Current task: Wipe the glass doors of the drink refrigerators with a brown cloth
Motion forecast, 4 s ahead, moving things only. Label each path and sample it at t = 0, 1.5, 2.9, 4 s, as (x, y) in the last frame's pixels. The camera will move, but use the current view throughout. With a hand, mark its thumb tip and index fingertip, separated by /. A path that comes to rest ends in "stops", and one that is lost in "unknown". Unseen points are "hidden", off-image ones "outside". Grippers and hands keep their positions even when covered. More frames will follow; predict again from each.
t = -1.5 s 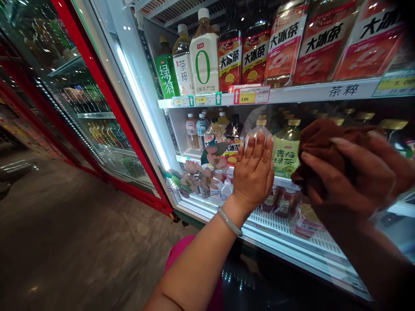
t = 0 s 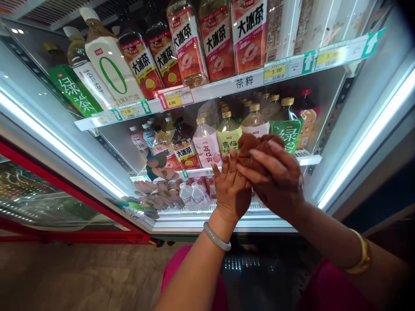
brown cloth: (258, 150) (299, 163) (346, 147) (313, 142)
left hand: (243, 176)/(241, 155) (279, 174)/(279, 146) (286, 176)/(294, 151) (268, 175)/(269, 151)
right hand: (250, 175)/(245, 166) (290, 180)/(288, 175) (322, 170)/(355, 148) (291, 167)/(293, 154)

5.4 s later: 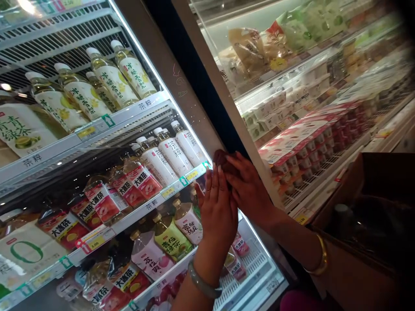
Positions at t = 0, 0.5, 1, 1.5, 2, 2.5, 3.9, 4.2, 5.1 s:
brown cloth: (223, 162) (211, 135) (217, 141) (248, 199) (254, 224) (264, 228) (243, 203) (247, 216) (213, 174)
left hand: (226, 196)/(223, 172) (220, 170)/(211, 140) (226, 176)/(221, 144) (253, 227)/(249, 201) (244, 231)/(238, 207) (259, 252)/(257, 227) (250, 227)/(242, 205) (250, 239)/(245, 216) (217, 196)/(205, 173)
right hand: (234, 183)/(220, 175) (220, 156)/(211, 148) (221, 159)/(215, 153) (251, 219)/(242, 205) (259, 238)/(248, 225) (265, 247)/(257, 232) (250, 225)/(244, 210) (252, 232)/(245, 218) (226, 189)/(211, 180)

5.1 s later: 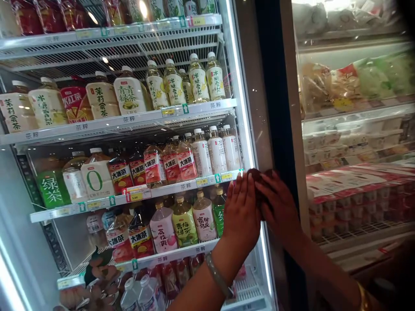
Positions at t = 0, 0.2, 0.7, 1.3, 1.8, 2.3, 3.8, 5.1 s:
brown cloth: (257, 181) (258, 186) (251, 152) (248, 137) (243, 91) (238, 60) (168, 83) (154, 86)
left hand: (252, 201)/(251, 177) (251, 198)/(252, 173) (251, 174)/(249, 149) (246, 157)/(244, 131) (235, 98)/(231, 74) (214, 76)/(213, 48) (159, 91)/(158, 65) (130, 112)/(129, 86)
right hand: (263, 199)/(257, 184) (263, 198)/(256, 183) (258, 164)/(250, 146) (248, 161)/(247, 140) (239, 117)/(235, 92) (229, 81)/(228, 59) (171, 103)/(164, 89) (155, 110)/(150, 98)

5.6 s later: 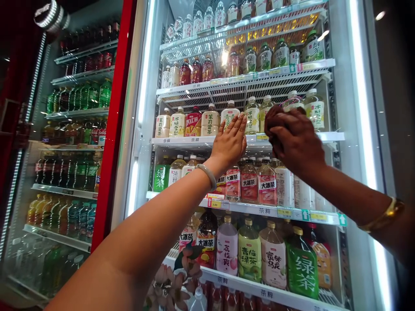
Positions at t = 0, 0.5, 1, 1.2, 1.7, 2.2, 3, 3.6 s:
brown cloth: (276, 122) (258, 133) (244, 139) (235, 132) (233, 130) (221, 135) (203, 151) (203, 140)
left hand: (244, 137)/(247, 118) (235, 141)/(238, 122) (226, 146)/(231, 128) (224, 148)/(229, 130) (218, 152)/(222, 134) (209, 152)/(209, 134) (196, 150)/(196, 134) (197, 151)/(197, 133)
right hand: (269, 139)/(265, 130) (252, 147)/(248, 140) (242, 153)/(237, 145) (237, 145)/(233, 138) (234, 146)/(231, 140) (222, 150)/(219, 144) (205, 164)/(199, 160) (206, 153)/(203, 148)

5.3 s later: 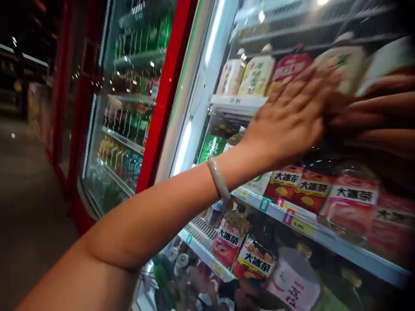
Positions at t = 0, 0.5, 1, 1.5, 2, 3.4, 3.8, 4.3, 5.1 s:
brown cloth: hidden hidden (308, 64) (301, 17) (274, 21) outside outside outside outside
left hand: (300, 136)/(282, 131) (284, 123)/(303, 100) (270, 67)/(282, 34) (245, 51)/(252, 17) (236, 62)/(247, 23) outside outside outside outside

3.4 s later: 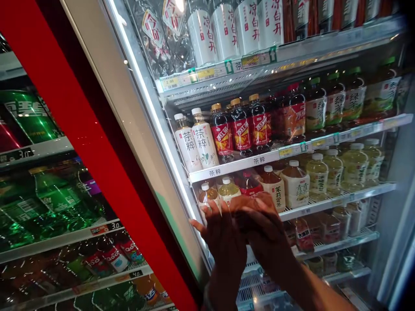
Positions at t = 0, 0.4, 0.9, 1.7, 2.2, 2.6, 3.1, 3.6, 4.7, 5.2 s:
brown cloth: (245, 210) (269, 195) (286, 187) (332, 166) (341, 166) (362, 162) (369, 151) (393, 133) outside outside
left hand: (224, 224)/(222, 207) (227, 213)/(216, 195) (262, 199)/(261, 176) (276, 191)/(270, 170) (299, 178)/(292, 158) (317, 176)/(329, 152) (331, 171)/(348, 144) (360, 158)/(368, 130) outside outside
right hand: (249, 223)/(241, 224) (270, 208)/(262, 206) (290, 202)/(286, 201) (332, 179)/(322, 176) (346, 179)/(341, 176) (361, 176)/(358, 172) (375, 166)/(367, 161) (396, 151)/(391, 145) outside outside

